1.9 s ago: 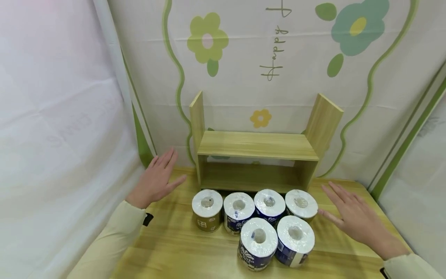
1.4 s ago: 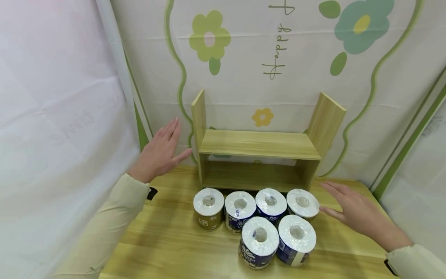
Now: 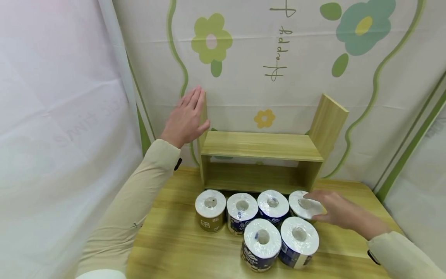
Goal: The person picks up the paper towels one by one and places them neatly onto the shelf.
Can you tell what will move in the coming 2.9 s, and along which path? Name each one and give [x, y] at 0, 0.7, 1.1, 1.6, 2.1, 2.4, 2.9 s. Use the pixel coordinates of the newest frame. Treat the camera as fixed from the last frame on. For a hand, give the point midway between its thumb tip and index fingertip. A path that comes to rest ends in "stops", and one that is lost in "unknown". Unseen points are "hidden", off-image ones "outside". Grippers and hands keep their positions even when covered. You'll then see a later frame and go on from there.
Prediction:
right hand: [309, 210] [307, 213] [306, 213] [306, 218] [309, 218] [312, 218] [314, 219]

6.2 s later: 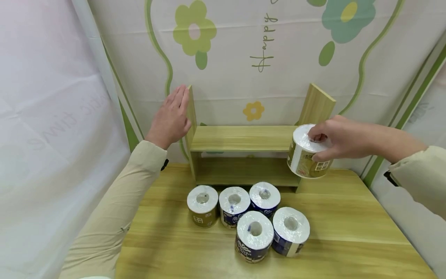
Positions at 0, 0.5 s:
gold-wrapped paper roll: [309, 152] [306, 134]
right hand: [318, 157] [313, 137]

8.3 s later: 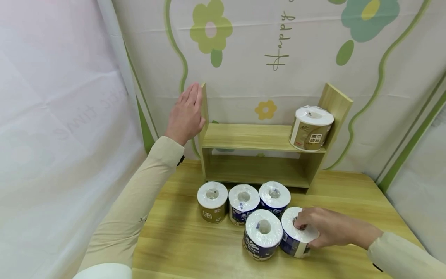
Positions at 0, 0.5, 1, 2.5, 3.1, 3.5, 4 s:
blue-wrapped paper roll: [299, 232] [299, 232] [303, 233] [306, 192] [293, 175] [287, 162] [283, 136]
right hand: [306, 243] [305, 238] [308, 235] [310, 194] [297, 176] [290, 161] [287, 134]

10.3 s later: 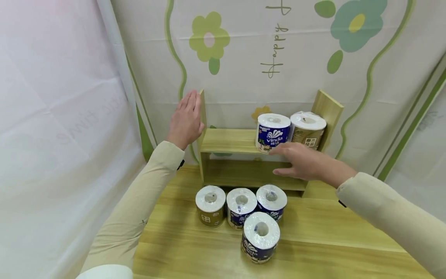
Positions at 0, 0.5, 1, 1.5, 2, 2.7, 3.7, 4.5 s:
blue-wrapped paper roll: [271, 204] [271, 204] [271, 204] [271, 204] [271, 203] [271, 204] [278, 205] [284, 196]
right hand: [273, 165] [272, 188] [270, 202] [270, 206] [270, 208] [272, 215] [283, 208] [291, 198]

